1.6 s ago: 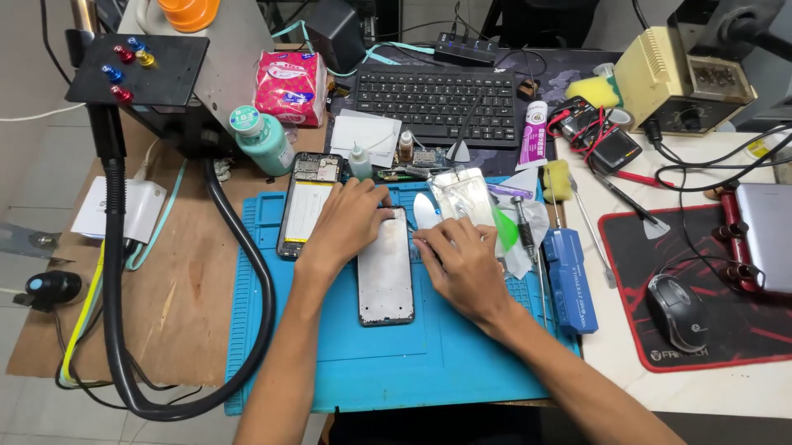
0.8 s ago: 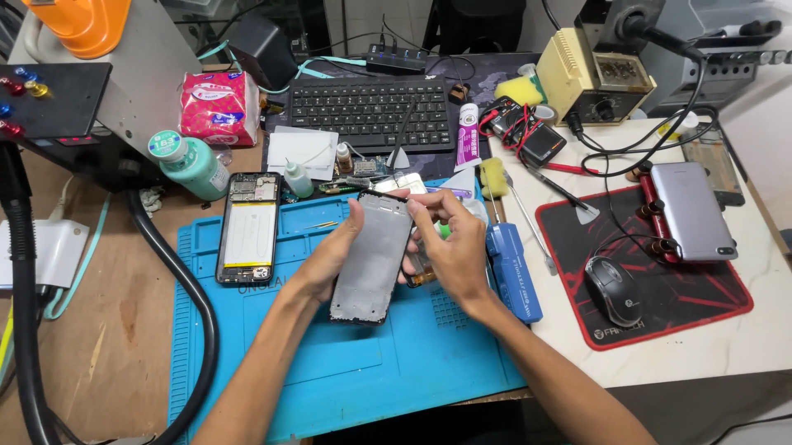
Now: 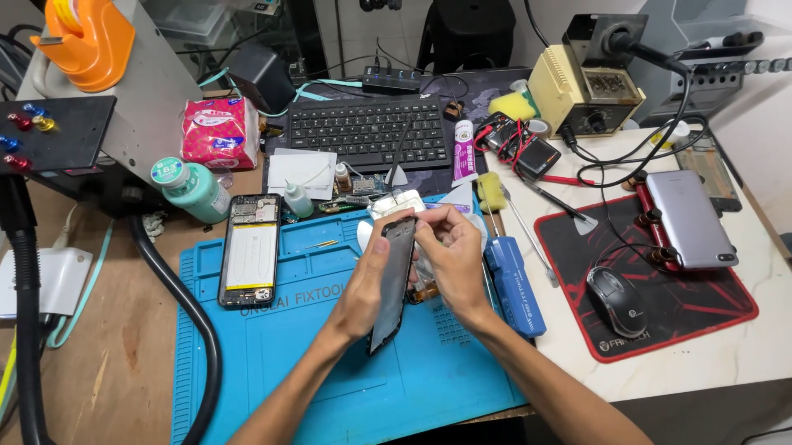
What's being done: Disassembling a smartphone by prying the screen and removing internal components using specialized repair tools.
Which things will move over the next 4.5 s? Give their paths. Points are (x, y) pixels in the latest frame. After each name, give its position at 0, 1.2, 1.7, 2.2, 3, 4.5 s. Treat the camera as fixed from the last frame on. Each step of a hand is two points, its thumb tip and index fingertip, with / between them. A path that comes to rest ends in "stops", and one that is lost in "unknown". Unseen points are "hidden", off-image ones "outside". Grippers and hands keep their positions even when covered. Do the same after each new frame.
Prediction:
phone mid-frame with silver plate: (392, 282) (385, 283) (408, 291) (422, 306) stops
left hand: (381, 234)/(420, 211) (356, 225)/(420, 257) (385, 239)/(447, 269) (399, 243)/(464, 284) (404, 242)/(459, 246) (406, 243)/(462, 267)
right hand: (414, 225)/(411, 218) (402, 223)/(404, 215) (486, 264)/(521, 239) (585, 298)/(605, 265) (598, 296)/(609, 271) (597, 297)/(611, 270)

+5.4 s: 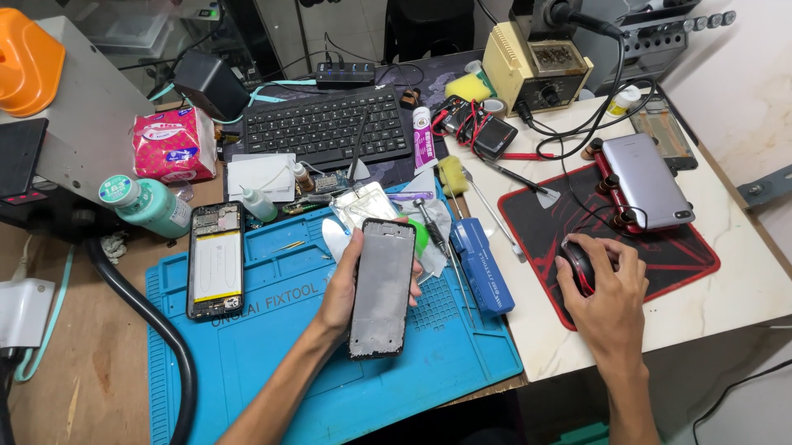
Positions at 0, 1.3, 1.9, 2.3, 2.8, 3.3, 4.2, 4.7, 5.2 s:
phone mid-frame with silver plate: (382, 288) (323, 263) (306, 260) (298, 261) (299, 259) (296, 260) (299, 262) stops
blue electric glue remover tool: (483, 266) (437, 252) (386, 213) (392, 226) (392, 218) (387, 220) (386, 225) (392, 223) (392, 220)
left hand: (359, 230)/(420, 249) (291, 212)/(362, 242) (276, 201)/(341, 230) (273, 198)/(337, 231) (277, 199)/(339, 231) (280, 202)/(335, 234) (277, 203)/(336, 232) (276, 202)/(341, 232) (285, 205)/(343, 231)
right hand: (561, 267)/(571, 240) (462, 251)/(467, 209) (410, 228)/(416, 190) (414, 249)/(419, 204) (417, 249)/(421, 205) (418, 249)/(419, 208) (419, 255)/(419, 214) (422, 251)/(425, 211) (422, 250)/(424, 209)

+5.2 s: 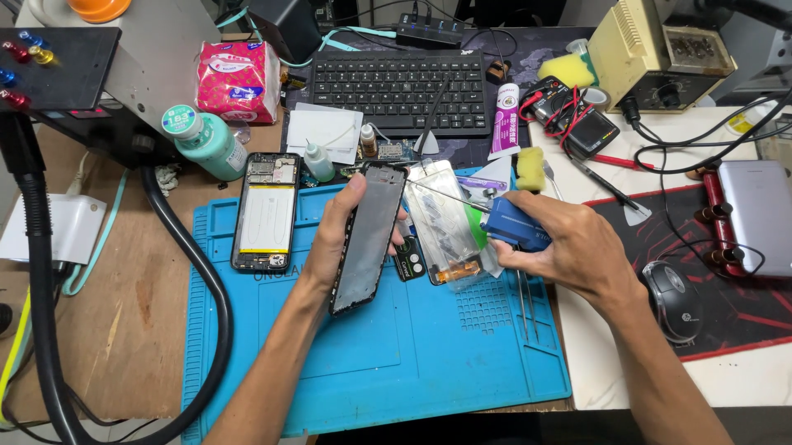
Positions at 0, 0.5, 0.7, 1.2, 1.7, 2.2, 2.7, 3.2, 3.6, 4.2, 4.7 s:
left hand: (362, 173)/(414, 212) (374, 181)/(409, 214) (373, 177)/(409, 211) (365, 179)/(409, 217) (354, 167)/(410, 210) (348, 170)/(406, 206) (343, 168)/(408, 202) (339, 166)/(411, 198) (353, 175)/(411, 205) (352, 172)/(408, 206) (347, 168)/(410, 210)

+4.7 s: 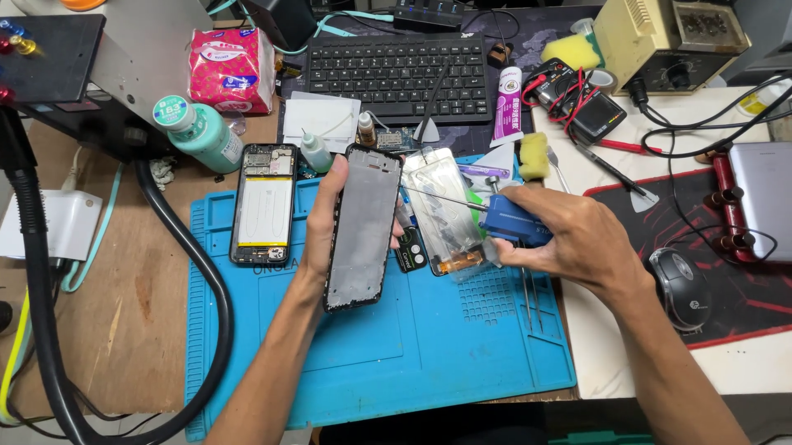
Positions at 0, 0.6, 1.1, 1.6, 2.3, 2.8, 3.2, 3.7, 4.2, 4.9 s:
phone mid-frame with silver plate: (363, 227) (361, 223) (363, 225) (361, 220) (354, 217) (365, 222) (368, 223) (364, 213) (430, 247) (504, 307)
blue electric glue remover tool: (516, 221) (515, 221) (514, 221) (513, 223) (512, 222) (513, 220) (514, 217) (518, 206) (507, 259) (541, 266)
left hand: (341, 157)/(408, 200) (340, 159)/(397, 190) (346, 157)/(400, 189) (334, 159)/(392, 190) (328, 149)/(391, 176) (336, 160)/(395, 196) (344, 158)/(395, 210) (334, 145)/(394, 180) (458, 228)/(448, 216) (430, 241)/(427, 233)
right hand: (492, 244)/(498, 196) (490, 244)/(496, 195) (489, 245)/(495, 196) (490, 245)/(494, 197) (489, 245)/(493, 199) (489, 243)/(494, 197) (489, 241)/(497, 193) (494, 229)/(501, 185) (496, 248)/(466, 241) (537, 264)/(511, 262)

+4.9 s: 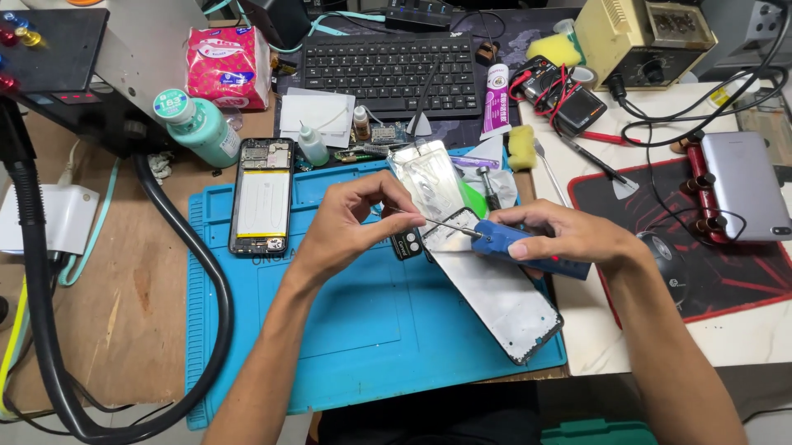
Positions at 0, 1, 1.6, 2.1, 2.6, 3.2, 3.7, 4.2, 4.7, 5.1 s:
phone mid-frame with silver plate: (493, 287) (498, 287) (509, 287) (513, 282) (526, 288) (532, 287) (490, 270) (382, 219) (228, 228) (271, 221)
blue electric glue remover tool: (526, 247) (525, 250) (536, 250) (540, 248) (547, 249) (558, 241) (529, 232) (446, 220) (355, 241) (385, 296)
left hand: (422, 221)/(418, 214) (400, 202)/(398, 205) (408, 200)/(407, 203) (424, 202)/(423, 200) (422, 207)/(415, 212) (378, 191)/(368, 201) (369, 204)/(327, 216) (376, 200)/(372, 179) (194, 199)/(196, 196) (237, 192)/(252, 173)
right hand: (522, 244)/(498, 245) (511, 261)/(482, 240) (522, 251)/(500, 216) (527, 265)/(508, 225) (535, 267)/(502, 247) (552, 257)/(515, 250) (513, 239)/(486, 231) (410, 217)/(415, 214) (343, 257)/(363, 219) (335, 231)/(368, 182)

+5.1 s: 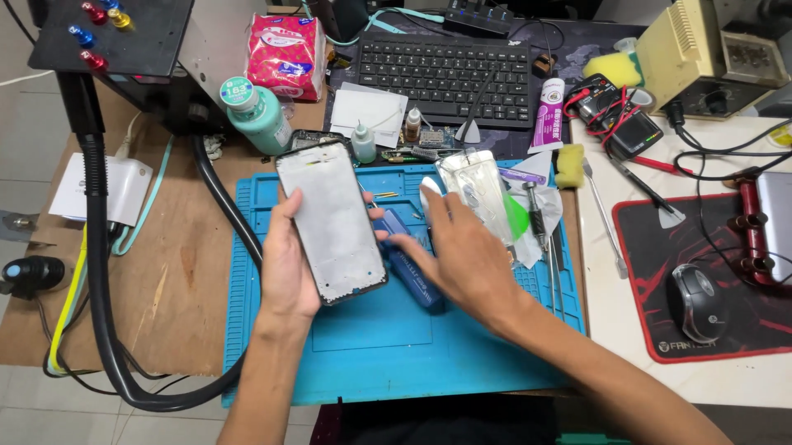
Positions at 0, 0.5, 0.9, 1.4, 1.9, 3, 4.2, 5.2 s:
phone mid-frame with silver plate: (332, 221) (423, 223) (432, 222) (430, 218) (430, 217) (432, 198) (386, 177) (360, 168)
clear plastic screen sleeve: (478, 195) (478, 190) (483, 192) (495, 189) (602, 174) (629, 230) stops
phone LCD panel with orange flex cable: (479, 199) (479, 199) (479, 199) (479, 199) (479, 199) (488, 192) (483, 121) (484, 120)
bunch of small packets and black lens card: (431, 192) (431, 192) (431, 192) (431, 192) (431, 192) (431, 192) (431, 192) (546, 143)
left hand: (305, 191)/(318, 173) (411, 178)/(420, 168) (431, 181)/(434, 158) (411, 169)/(457, 172) (398, 165)/(451, 174) (405, 152)/(455, 159) (342, 136)/(402, 125) (315, 129)/(374, 116)
right hand: (391, 236)/(425, 191) (465, 230)/(490, 173) (470, 233)/(496, 172) (486, 223)/(509, 162) (577, 215)/(625, 149) (469, 234)/(500, 182) (497, 157)/(489, 110) (542, 138)/(540, 142)

